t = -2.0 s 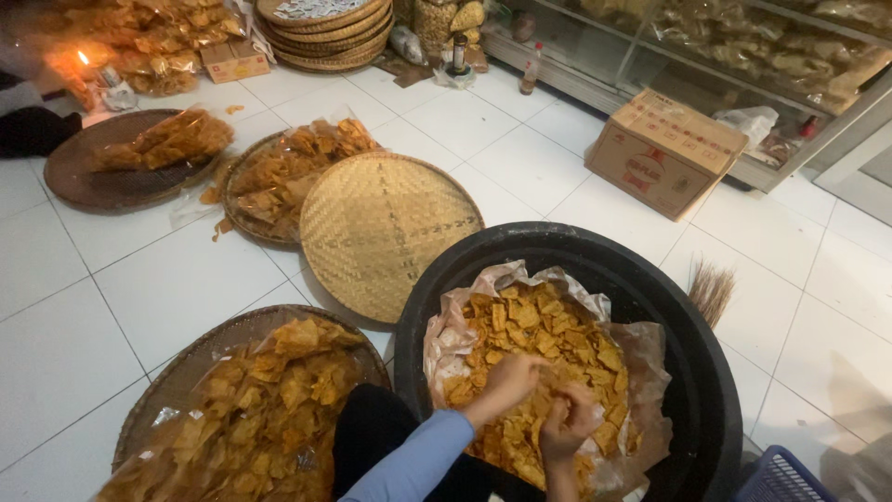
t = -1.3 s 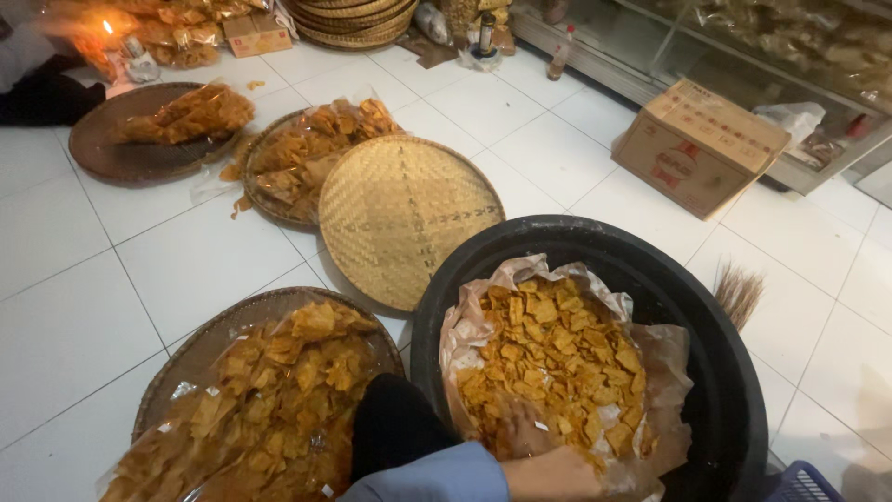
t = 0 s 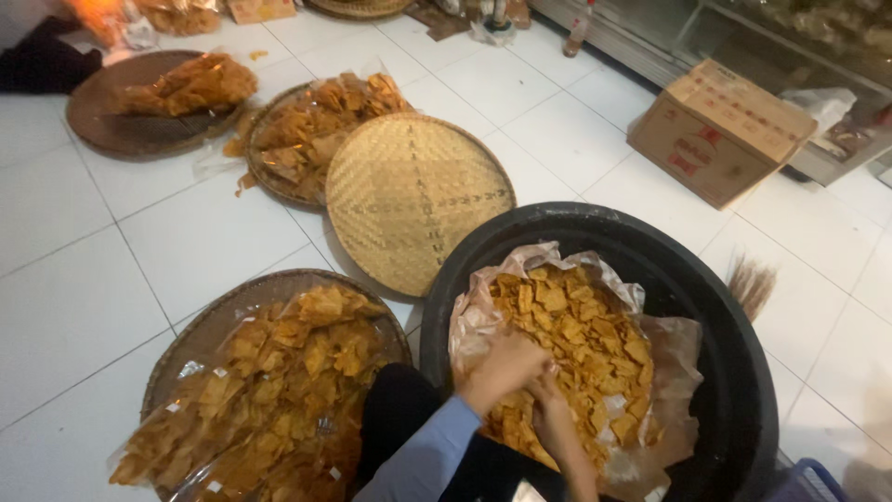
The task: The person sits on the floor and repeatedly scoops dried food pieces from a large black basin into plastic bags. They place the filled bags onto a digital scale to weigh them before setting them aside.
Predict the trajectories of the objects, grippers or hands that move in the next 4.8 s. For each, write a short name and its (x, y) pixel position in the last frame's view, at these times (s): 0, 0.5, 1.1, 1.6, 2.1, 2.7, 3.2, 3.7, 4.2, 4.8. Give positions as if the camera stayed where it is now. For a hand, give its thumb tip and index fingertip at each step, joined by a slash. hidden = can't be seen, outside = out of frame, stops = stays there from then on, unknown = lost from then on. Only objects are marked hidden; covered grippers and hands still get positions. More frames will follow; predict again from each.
clear plastic bag with chips: (544, 388) (534, 384) (554, 393) (552, 407) (562, 406) (569, 386) (537, 367) (520, 365) (511, 337) (516, 337)
left hand: (539, 369)/(541, 371) (517, 360)/(514, 365) (547, 426)/(540, 422) (549, 404)/(546, 399) (546, 388)/(538, 387) (552, 376)/(545, 378) (538, 347)/(540, 347) (505, 344)/(511, 338) (494, 317)/(507, 311) (511, 341)/(508, 304)
right hand: (538, 395)/(526, 381) (563, 376)/(578, 360) (531, 392)/(553, 373) (499, 421)/(509, 398) (564, 407)/(565, 390) (575, 390)/(599, 369) (545, 391)/(574, 357) (607, 377)/(609, 363) (484, 387)/(507, 361) (514, 415)/(515, 381)

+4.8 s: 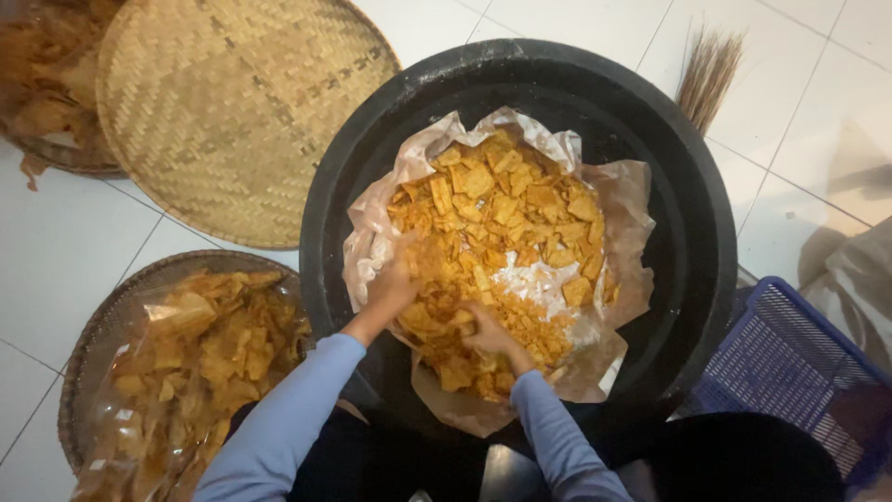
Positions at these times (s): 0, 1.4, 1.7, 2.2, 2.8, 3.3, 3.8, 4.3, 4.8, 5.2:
clear plastic bag with chips: (429, 272) (492, 334) (486, 328) (487, 340) (475, 344) (479, 334) (472, 331) (452, 315) (468, 330) (485, 326)
left hand: (425, 279)/(410, 234) (480, 333)/(471, 292) (481, 324)/(471, 293) (482, 321)/(484, 310) (464, 321)/(467, 293) (467, 333)/(464, 305) (452, 320)/(451, 310) (444, 299)/(443, 293) (470, 311)/(472, 304) (470, 315)/(471, 294)
right hand: (463, 337)/(455, 302) (528, 340)/(500, 317) (533, 300)/(548, 276) (444, 400)/(451, 363) (488, 376)/(481, 360) (486, 338)/(483, 319) (495, 308)/(493, 301) (402, 334)/(406, 309) (436, 378)/(423, 353) (521, 332)/(521, 318)

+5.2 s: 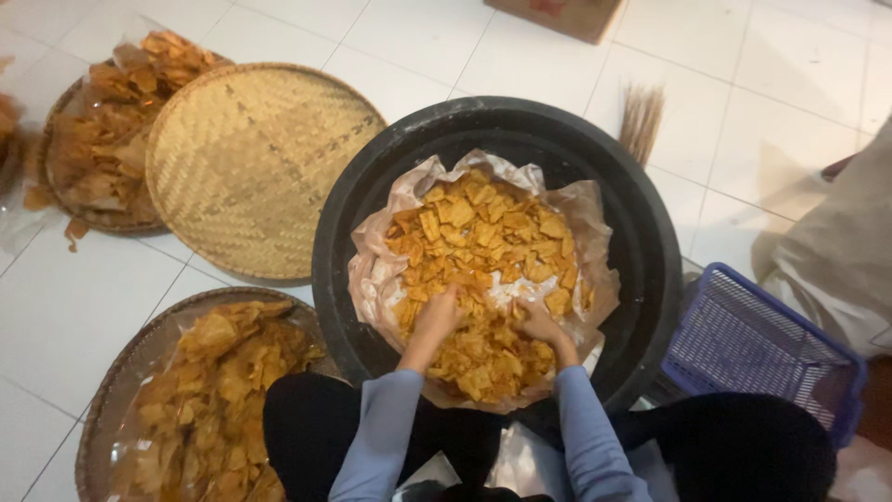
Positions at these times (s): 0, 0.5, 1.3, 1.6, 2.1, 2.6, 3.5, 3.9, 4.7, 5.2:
clear plastic bag with chips: (474, 314) (475, 299) (472, 312) (473, 311) (487, 313) (469, 314) (471, 312) (486, 314) (679, 303) (771, 401)
stack of clear plastic bags: (527, 467) (527, 467) (527, 467) (527, 467) (527, 467) (527, 467) (527, 467) (527, 467) (527, 467) (580, 486)
left hand: (460, 305)/(459, 288) (460, 306)/(452, 291) (463, 309)/(456, 298) (464, 309)/(455, 305) (470, 318)/(465, 316) (457, 314)/(452, 314) (453, 310)/(452, 312) (469, 327)/(472, 325) (580, 465)/(590, 422) (556, 436)/(555, 424)
right hand: (507, 321)/(506, 310) (489, 295)/(490, 269) (485, 308)/(478, 298) (484, 302)/(488, 287) (496, 290)/(494, 296) (496, 312)/(501, 313) (485, 307)/(478, 296) (510, 307)/(513, 299) (750, 322)/(725, 315) (799, 426)/(781, 420)

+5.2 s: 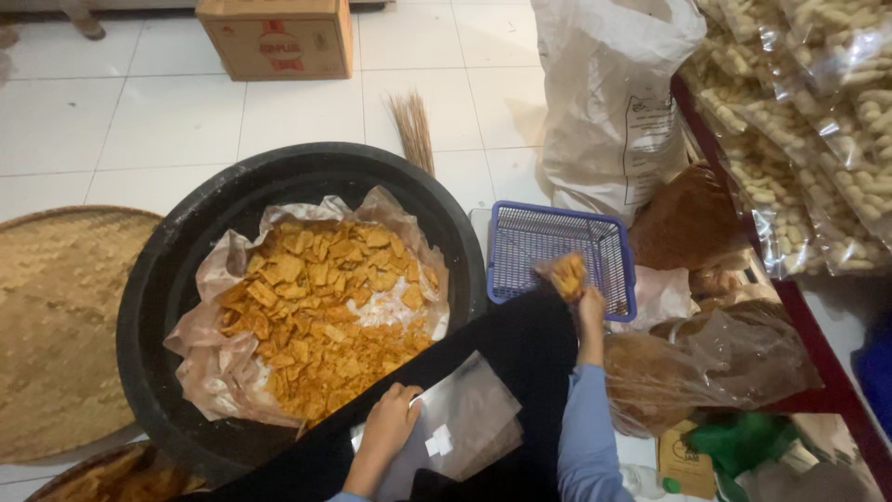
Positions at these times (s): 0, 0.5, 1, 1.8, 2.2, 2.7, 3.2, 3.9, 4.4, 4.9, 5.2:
clear plastic bag with chips: (564, 275) (562, 280) (562, 280) (562, 280) (562, 280) (537, 225) (359, 316) (357, 352) (294, 363) (250, 380) (234, 388)
stack of clear plastic bags: (449, 425) (442, 423) (402, 450) (400, 431) (406, 430) (429, 417) (424, 422) stops
left hand: (422, 400)/(420, 391) (423, 394)/(424, 394) (406, 402)/(404, 406) (389, 400)/(386, 406) (393, 395)/(391, 397) (409, 394)/(408, 386) (386, 365)/(361, 342) (343, 381)/(339, 380) (294, 378)/(290, 376) (245, 393)/(238, 390) (239, 398)/(232, 396)
right hand: (585, 281)/(575, 283) (597, 303)/(606, 301) (568, 325)/(570, 317) (533, 331)/(530, 328) (580, 314)/(600, 311) (569, 208)/(563, 202) (384, 295)/(372, 297) (374, 330)/(371, 331) (367, 399)/(363, 386) (370, 497)/(355, 491) outside

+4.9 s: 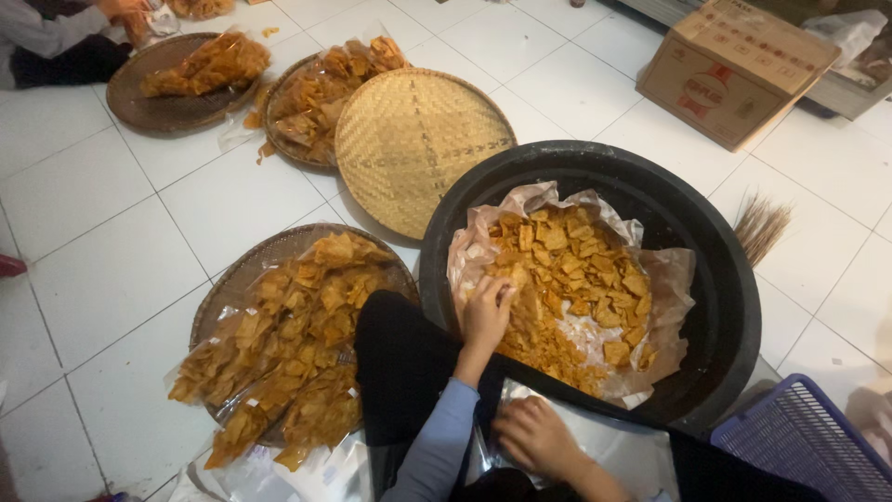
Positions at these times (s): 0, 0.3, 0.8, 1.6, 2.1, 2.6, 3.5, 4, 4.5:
clear plastic bag with chips: (510, 283) (499, 278) (476, 261) (458, 265) (490, 268) (489, 267) (206, 286) (242, 308) (285, 275)
stack of clear plastic bags: (578, 446) (578, 446) (580, 440) (580, 445) (535, 436) (549, 444) (546, 426) stops
left hand: (513, 290)/(509, 283) (509, 289)/(505, 283) (483, 273)/(480, 267) (467, 273)/(464, 267) (493, 277)/(490, 271) (483, 274)/(479, 267) (152, 281)/(153, 282) (238, 316)/(225, 312) (474, 270)/(480, 259)
right hand: (504, 439)/(500, 423) (494, 455)/(488, 436) (494, 474)/(484, 463) (482, 465)/(486, 460) (575, 416)/(583, 416) (570, 428)/(556, 404) (570, 444)/(554, 391) (574, 440)/(557, 394) (609, 385)/(607, 372)

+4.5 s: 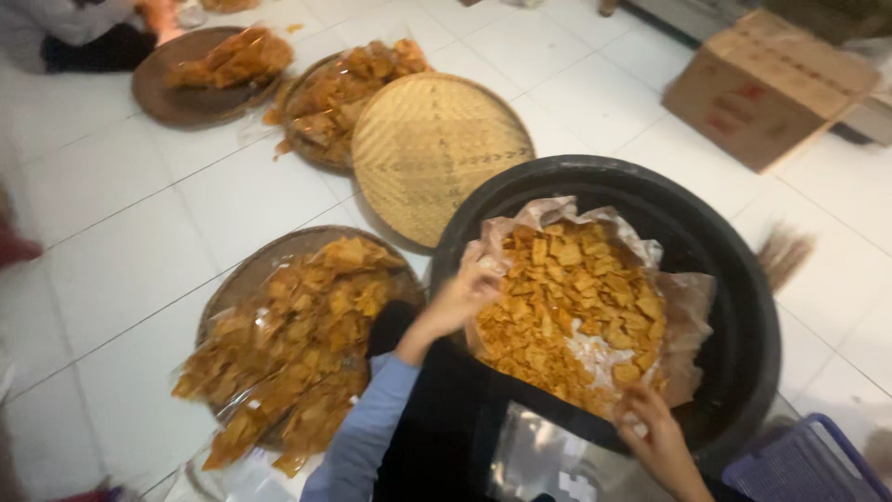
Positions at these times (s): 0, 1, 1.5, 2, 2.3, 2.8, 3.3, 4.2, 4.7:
empty clear plastic bag: (631, 421) (608, 347) (602, 376) (591, 378) (593, 379) (596, 378) (595, 383) (600, 381) (601, 374)
left hand: (488, 293)/(495, 280) (575, 340)/(584, 333) (594, 370)/(604, 369) (597, 377)/(603, 371) (599, 378)/(604, 373) (600, 376)/(604, 374) (590, 372)/(596, 371) (590, 369)/(595, 372) (588, 378)/(595, 374)
right hand: (620, 423)/(620, 410) (641, 388)/(645, 374) (605, 372)/(589, 377) (603, 376)/(590, 387) (605, 377)/(591, 384) (607, 377)/(598, 384) (600, 376)/(596, 386) (603, 374)/(597, 378) (599, 383)/(598, 382)

